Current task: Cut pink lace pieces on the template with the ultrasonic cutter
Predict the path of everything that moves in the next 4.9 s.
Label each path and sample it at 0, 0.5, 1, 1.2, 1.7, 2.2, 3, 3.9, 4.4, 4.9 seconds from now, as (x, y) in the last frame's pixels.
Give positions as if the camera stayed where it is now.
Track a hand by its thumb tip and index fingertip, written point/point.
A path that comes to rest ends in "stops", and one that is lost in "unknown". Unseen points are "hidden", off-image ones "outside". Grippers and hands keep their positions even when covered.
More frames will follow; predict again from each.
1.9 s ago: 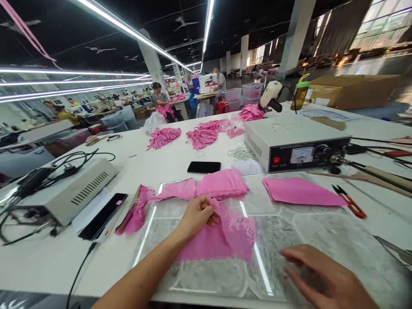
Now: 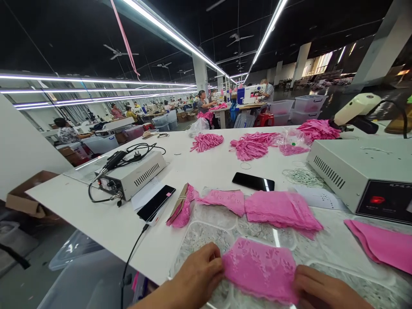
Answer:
pink lined lace panel: (259, 268) (226, 189) (218, 196) (222, 181) (219, 202) (223, 203) (217, 198) stops
pink lined lace panel: (257, 275) (225, 192) (218, 199) (222, 183) (219, 204) (224, 205) hidden hidden hidden hidden
pink lace piece: hidden hidden hidden hidden hidden hidden (288, 205) (279, 247) (266, 269) (266, 269)
left hand: (221, 275)/(221, 283) (206, 181)/(206, 177) (204, 188)/(204, 184) (206, 177)/(205, 173) (204, 205)/(204, 203) (208, 213)/(206, 212) (284, 221)/(269, 200) (246, 240)/(253, 245) (244, 234)/(248, 238) unknown

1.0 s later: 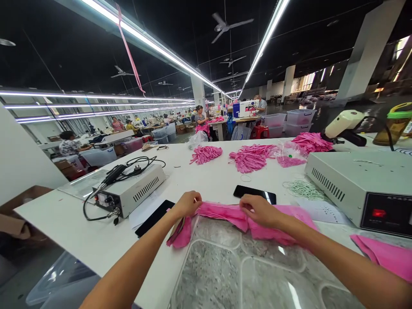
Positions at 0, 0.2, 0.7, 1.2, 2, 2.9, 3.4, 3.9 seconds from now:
pink lined lace panel: (220, 211) (223, 194) (221, 217) (226, 218) (220, 213) stops
pink lined lace panel: (220, 214) (223, 197) (222, 220) (227, 221) hidden hidden hidden hidden
pink lace piece: hidden hidden hidden hidden (292, 220) (289, 268) (278, 295) (278, 295)
left hand: (206, 203)/(206, 199) (208, 190)/(206, 187) (207, 221)/(206, 219) (210, 230)/(209, 229) (291, 238)/(273, 215) (253, 261)/(261, 266) (251, 254)/(255, 258) unknown
right hand: (236, 210)/(236, 205) (234, 188)/(234, 183) (239, 232)/(238, 225) (256, 220)/(255, 218) (292, 213)/(292, 211) (328, 287)/(321, 286) (287, 237)/(285, 239) (268, 223)/(269, 219)

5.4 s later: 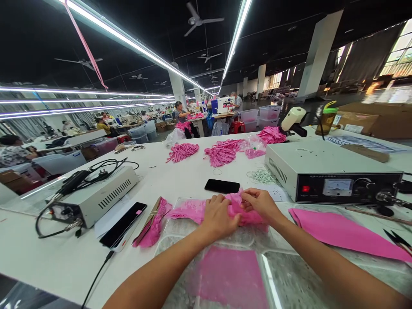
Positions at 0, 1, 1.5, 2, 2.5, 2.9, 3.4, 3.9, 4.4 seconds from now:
pink lace piece: (239, 205) (326, 294) outside stops
plain pink fabric piece: (344, 232) (344, 232) (329, 223) (327, 222) (336, 228) (346, 295) (352, 303) (352, 303) (347, 303)
plain pink fabric piece: hidden hidden (332, 223) (330, 222) (340, 228) (351, 295) (358, 303) (358, 303) (354, 302)
left hand: (237, 213)/(230, 205) outside (309, 226)/(304, 218) (310, 218)/(306, 210) (311, 229)/(309, 234) (293, 283)/(307, 306) (298, 290)/(299, 307) (290, 287)/(292, 296) (292, 288)/(292, 299)
right hand: (237, 193)/(236, 192) outside (354, 243)/(344, 242) (336, 237)/(329, 232) (366, 255)/(358, 257) outside outside outside outside

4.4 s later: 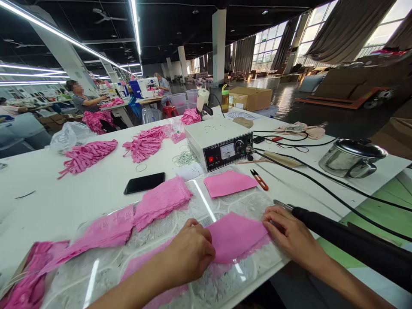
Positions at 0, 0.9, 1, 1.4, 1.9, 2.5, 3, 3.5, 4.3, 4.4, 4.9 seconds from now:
plain pink fabric piece: (235, 236) (228, 236) (229, 236) (230, 237) (240, 247) (240, 247) (240, 247) (240, 247) (238, 237) (237, 236) (231, 239)
plain pink fabric piece: (235, 236) (222, 241) (221, 242) (217, 247) (198, 268) (131, 301) (143, 291) (135, 280) stops
left hand: (203, 255)/(201, 267) (205, 250)/(213, 261) (205, 251)/(213, 261) (206, 249)/(214, 259) (198, 245)/(205, 249) (147, 278)/(149, 273) (132, 302)/(144, 279) (124, 305)/(136, 279) (214, 266)/(215, 269) (214, 268)/(215, 269) (199, 268)/(220, 264)
right hand: (266, 221)/(267, 228) (245, 241)/(238, 240) (248, 237)/(241, 236) (242, 245)/(234, 239) (221, 223)/(212, 224) (175, 242)/(173, 247) (187, 239)/(187, 247) (203, 243)/(202, 252) (226, 264)/(225, 277) (226, 265)/(223, 277) (272, 238)/(260, 233)

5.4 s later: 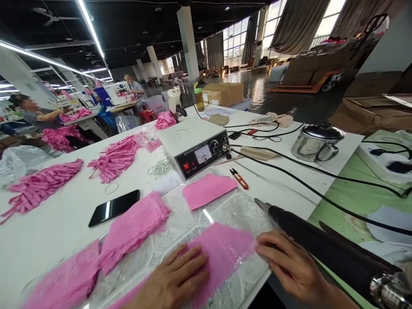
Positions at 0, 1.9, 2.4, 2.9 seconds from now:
black ultrasonic cutter handpiece: (328, 251) (338, 233) (336, 240) (327, 237)
left hand: (197, 292)/(214, 272) (234, 276)/(246, 254) (237, 278)/(246, 257) (238, 278)/(246, 257)
right hand: (272, 251)/(256, 251) (297, 217)/(315, 201) (361, 235)/(335, 216) (333, 230)/(324, 222)

